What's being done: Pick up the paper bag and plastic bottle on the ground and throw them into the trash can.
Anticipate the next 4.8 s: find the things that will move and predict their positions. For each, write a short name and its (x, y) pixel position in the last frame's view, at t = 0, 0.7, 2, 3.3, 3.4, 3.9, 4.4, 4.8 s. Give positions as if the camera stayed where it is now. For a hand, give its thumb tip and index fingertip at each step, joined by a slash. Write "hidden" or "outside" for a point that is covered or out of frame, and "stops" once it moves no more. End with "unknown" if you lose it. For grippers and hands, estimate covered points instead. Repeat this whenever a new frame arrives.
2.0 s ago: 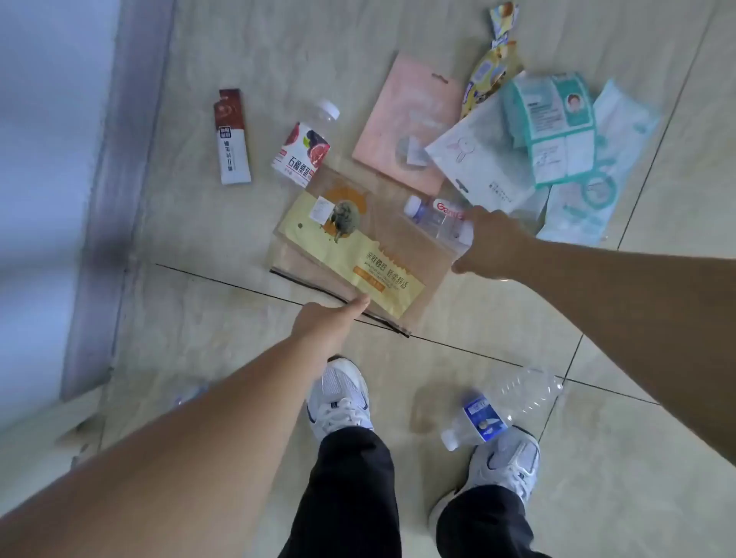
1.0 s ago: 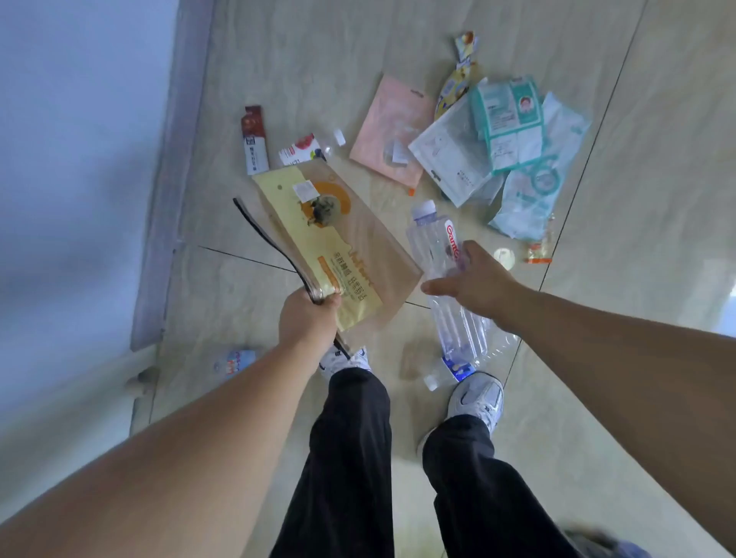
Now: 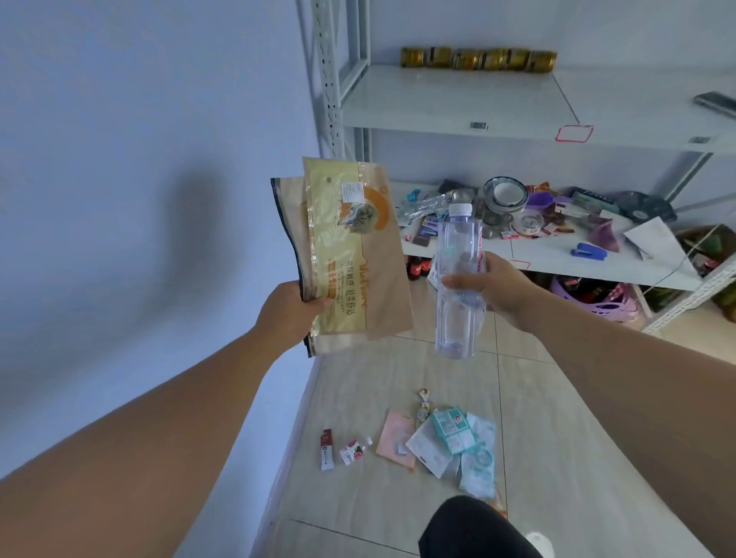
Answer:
brown paper bag with yellow label: (350, 255) (377, 203) (353, 240) (369, 290) (368, 291) (366, 290) stops
clear plastic bottle with red label: (459, 283) (461, 216) (386, 218) (376, 278) hidden hidden hidden hidden
left hand: (328, 296)/(327, 294) (360, 232)/(357, 231) (347, 251)/(346, 254) (367, 294)/(364, 298) (367, 296)/(365, 304) (363, 297)/(363, 298) (367, 286)/(355, 288) (368, 241)/(354, 238)
right hand: (438, 283)/(450, 265) (446, 210)/(450, 206) (377, 212)/(379, 219) (377, 275)/(381, 275) (378, 276)/(381, 278) (383, 286)/(385, 291) (382, 277)/(386, 280) (378, 233)/(378, 233)

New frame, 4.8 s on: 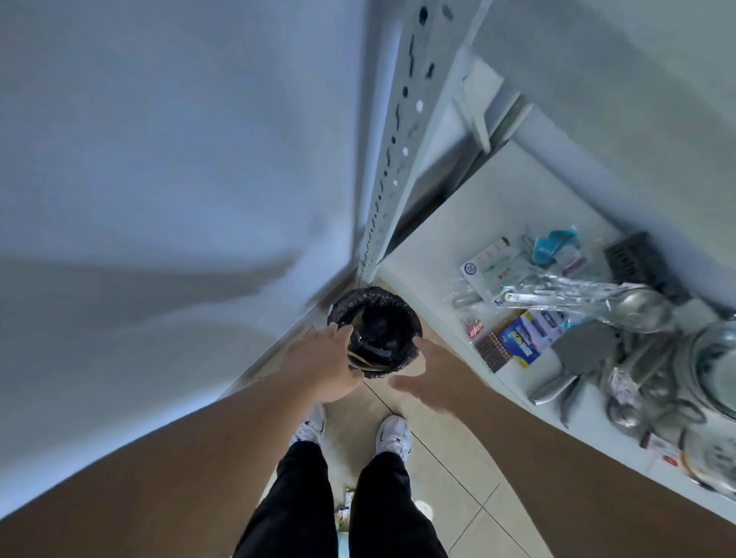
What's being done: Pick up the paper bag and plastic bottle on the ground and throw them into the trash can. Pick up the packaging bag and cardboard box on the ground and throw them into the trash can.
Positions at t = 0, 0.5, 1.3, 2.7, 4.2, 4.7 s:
left hand: (362, 370)/(351, 322) (281, 361)/(253, 282) outside outside outside outside
right hand: (390, 377)/(403, 347) (386, 371)/(395, 279) outside outside outside/(304, 551) outside/(291, 534)

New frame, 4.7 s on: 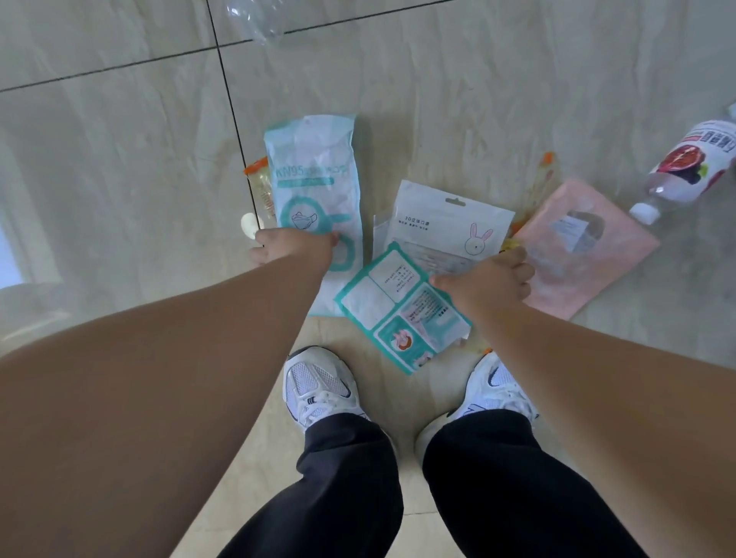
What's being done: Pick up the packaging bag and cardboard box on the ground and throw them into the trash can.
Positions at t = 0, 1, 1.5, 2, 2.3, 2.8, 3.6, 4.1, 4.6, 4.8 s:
white and teal KN95 mask bag: (316, 209) (325, 246) (348, 200) hidden hidden hidden hidden hidden hidden hidden
white rabbit-print bag bunched with wrappers: (446, 232) (460, 279) (599, 267) hidden hidden hidden hidden hidden hidden hidden
left hand: (339, 227)/(272, 240) (352, 283)/(330, 278) (409, 239)/(367, 230) unknown
right hand: (430, 277)/(522, 255) (470, 283)/(485, 269) (656, 291)/(638, 239) unknown

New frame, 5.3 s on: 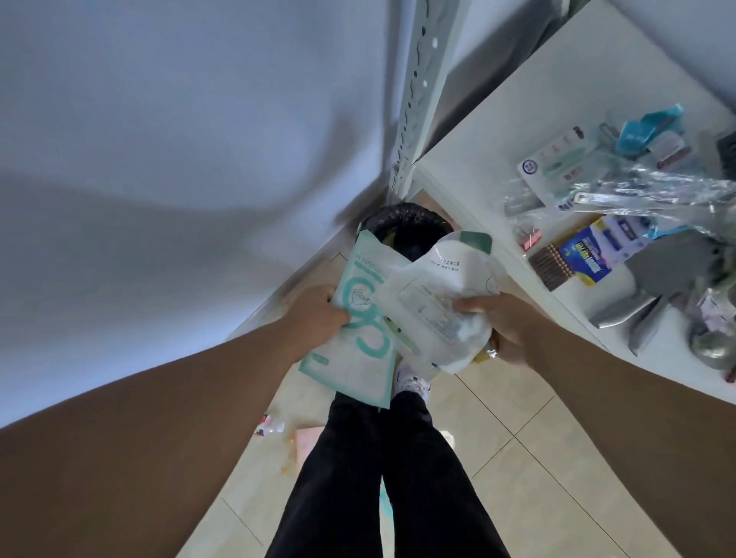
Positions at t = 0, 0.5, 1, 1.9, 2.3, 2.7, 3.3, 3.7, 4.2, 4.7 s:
white and teal KN95 mask bag: (359, 322) (365, 295) (373, 284) (387, 268) (389, 263) (386, 257) (391, 257) (395, 261) (397, 257) (393, 262)
white rabbit-print bag bunched with wrappers: (439, 301) (418, 276) (412, 263) (418, 262) (420, 259) (421, 256) (426, 260) (422, 261) (428, 257) (429, 266)
left hand: (354, 312)/(355, 308) (363, 284)/(364, 280) (369, 274)/(364, 266) (371, 256)/(369, 257) (377, 281)/(373, 269) (357, 260)/(365, 263) (393, 306)/(390, 265) (386, 289)/(386, 271) (391, 293)/(386, 271) (377, 314)/(374, 266)
right hand: (448, 307)/(449, 303) (420, 287)/(425, 288) (413, 275)/(423, 274) (429, 269)/(427, 269) (438, 267)/(433, 266) (429, 266)/(430, 268) (406, 277)/(417, 268) (406, 279)/(420, 272) (406, 276)/(418, 275) (401, 319)/(415, 287)

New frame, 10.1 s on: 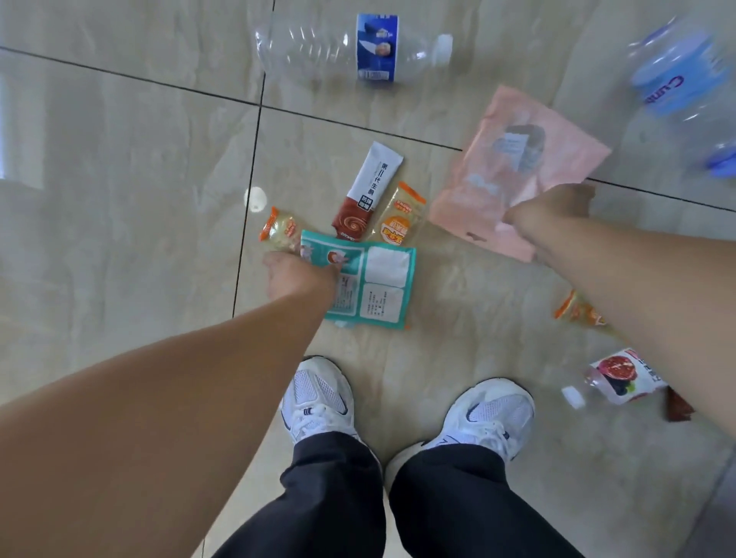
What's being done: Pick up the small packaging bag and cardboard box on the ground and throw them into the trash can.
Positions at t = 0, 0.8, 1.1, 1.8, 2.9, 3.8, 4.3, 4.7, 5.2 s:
teal and white box-like packet: (359, 280) (375, 240) (385, 219) (384, 263) hidden hidden hidden hidden outside
pink packaging bag: (517, 173) (459, 170) (434, 147) (430, 178) hidden hidden hidden hidden hidden
white and brown sachet: (368, 191) (368, 191) (354, 138) (380, 158) hidden hidden hidden outside outside
left hand: (337, 260)/(302, 265) (358, 209)/(299, 223) (377, 187)/(311, 214) (388, 223)/(378, 221) unknown
right hand: (503, 215)/(558, 201) (434, 188)/(510, 187) (421, 130)/(479, 176) (399, 220)/(411, 210) unknown

